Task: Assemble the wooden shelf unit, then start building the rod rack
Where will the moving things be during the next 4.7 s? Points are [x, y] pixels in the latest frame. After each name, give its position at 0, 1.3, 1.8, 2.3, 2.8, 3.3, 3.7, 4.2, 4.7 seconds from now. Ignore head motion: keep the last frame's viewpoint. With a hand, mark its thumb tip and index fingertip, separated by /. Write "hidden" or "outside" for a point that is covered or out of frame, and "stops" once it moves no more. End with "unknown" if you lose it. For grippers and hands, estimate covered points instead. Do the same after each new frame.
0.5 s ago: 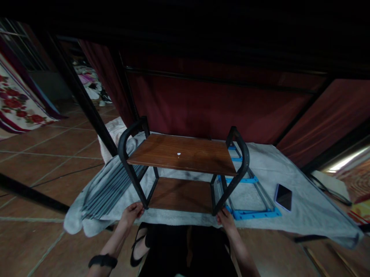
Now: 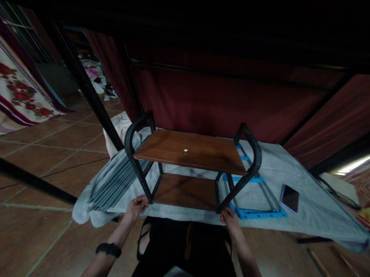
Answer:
left hand: [152, 199]/[148, 203] [145, 131]/[143, 131] [153, 134]/[151, 138] [152, 130]/[151, 134] stops
right hand: [221, 210]/[222, 214] [249, 145]/[248, 148] [237, 141]/[238, 144] [237, 141]/[238, 145] [236, 140]/[239, 143] stops

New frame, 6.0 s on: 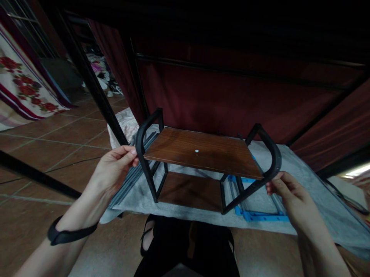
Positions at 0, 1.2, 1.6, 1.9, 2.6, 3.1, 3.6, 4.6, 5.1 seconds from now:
wooden two-tier shelf with black frame: [198, 159] [198, 159] [198, 159] [198, 159] [198, 159] [198, 159] [198, 159] [201, 161] [217, 157]
left hand: [141, 154]/[138, 153] [140, 155]/[137, 151] [142, 156]/[138, 151] [143, 156]/[139, 151] [145, 155]/[142, 153] [142, 155]/[141, 152] [133, 134]/[139, 136] unknown
right hand: [271, 177]/[272, 186] [270, 175]/[268, 180] [270, 175]/[266, 178] [271, 176]/[267, 179] [277, 176]/[273, 180] [274, 176]/[273, 184] [291, 160]/[276, 158] [273, 140]/[265, 140] unknown

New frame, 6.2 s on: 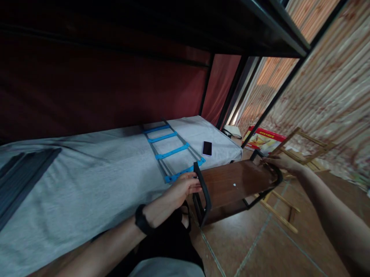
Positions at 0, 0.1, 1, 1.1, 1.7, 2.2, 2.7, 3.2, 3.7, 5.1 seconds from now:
wooden two-tier shelf with black frame: [234, 189] [231, 191] [219, 181] [218, 182] [218, 183] [217, 184] [218, 183] [219, 182] [222, 179] [223, 179]
left hand: [202, 183]/[201, 177] [204, 187]/[202, 181] [207, 184]/[204, 181] [206, 185]/[204, 181] [205, 186]/[204, 182] [204, 185]/[203, 182] [203, 187]/[202, 183] [206, 185]/[206, 182] [211, 181]/[210, 178] [214, 182]/[211, 178]

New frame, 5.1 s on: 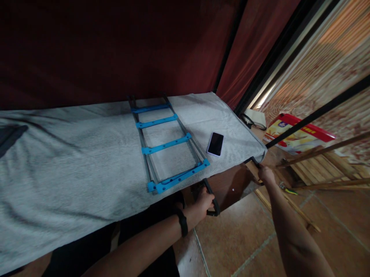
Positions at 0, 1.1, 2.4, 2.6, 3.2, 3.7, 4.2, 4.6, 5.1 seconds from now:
blue and gray ladder-like rack frame: [166, 142] [166, 142] [166, 142] [166, 142] [166, 142] [166, 142] [167, 143] [160, 144] [133, 147]
left hand: [216, 197]/[214, 188] [213, 198]/[213, 197] [212, 198]/[210, 198] [207, 201]/[207, 199] [167, 220]/[169, 218] [116, 195]/[124, 193] [129, 188]/[132, 187] [141, 185]/[143, 180] [93, 196]/[99, 190]
right hand: [260, 171]/[257, 164] [258, 170]/[255, 164] [252, 170]/[258, 162] [251, 172]/[258, 164] [232, 183]/[234, 172] [203, 168]/[203, 160] [203, 161]/[205, 156] [199, 158]/[200, 159] unknown

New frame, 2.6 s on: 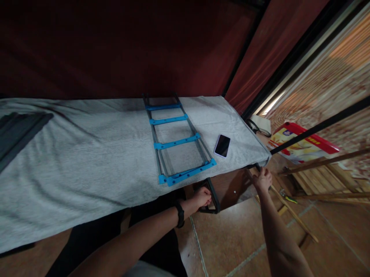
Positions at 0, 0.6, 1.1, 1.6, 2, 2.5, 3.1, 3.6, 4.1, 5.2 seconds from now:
blue and gray ladder-like rack frame: [177, 139] [177, 139] [177, 139] [178, 140] [173, 140] [151, 141] [91, 156] [86, 161] [88, 164] [93, 163]
left hand: [212, 197]/[212, 195] [176, 209]/[177, 208] [133, 182]/[137, 182] [143, 178]/[145, 177] [154, 176]/[155, 172] [114, 180]/[117, 176] [26, 211]/[36, 205] [12, 220]/[26, 208] [19, 225]/[30, 214] [25, 218]/[36, 205]
right hand: [254, 175]/[261, 168] [236, 183]/[239, 173] [210, 166]/[210, 159] [210, 160]/[211, 156] [206, 157]/[207, 158] unknown

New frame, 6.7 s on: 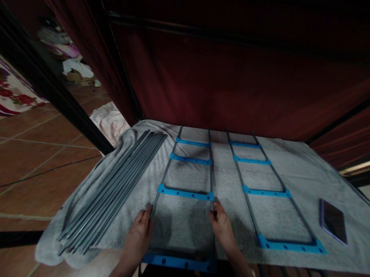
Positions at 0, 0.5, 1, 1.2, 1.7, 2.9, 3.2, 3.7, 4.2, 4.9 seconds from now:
blue and gray ladder-like rack frame: [186, 189] [180, 203] stops
left hand: [148, 217]/[152, 206] [136, 243]/[143, 227] [171, 164]/[167, 155] [176, 154]/[173, 146] [177, 155]/[173, 147] [163, 167]/[162, 160] [146, 224]/[146, 219] [144, 226]/[146, 219] [122, 215]/[125, 206] [141, 197]/[140, 204]
right hand: [210, 211]/[209, 203] [206, 231]/[207, 221] [201, 168]/[205, 160] [199, 156]/[204, 151] [198, 155]/[203, 150] [198, 192]/[205, 182] [199, 192]/[205, 182] [200, 196]/[207, 185] stops

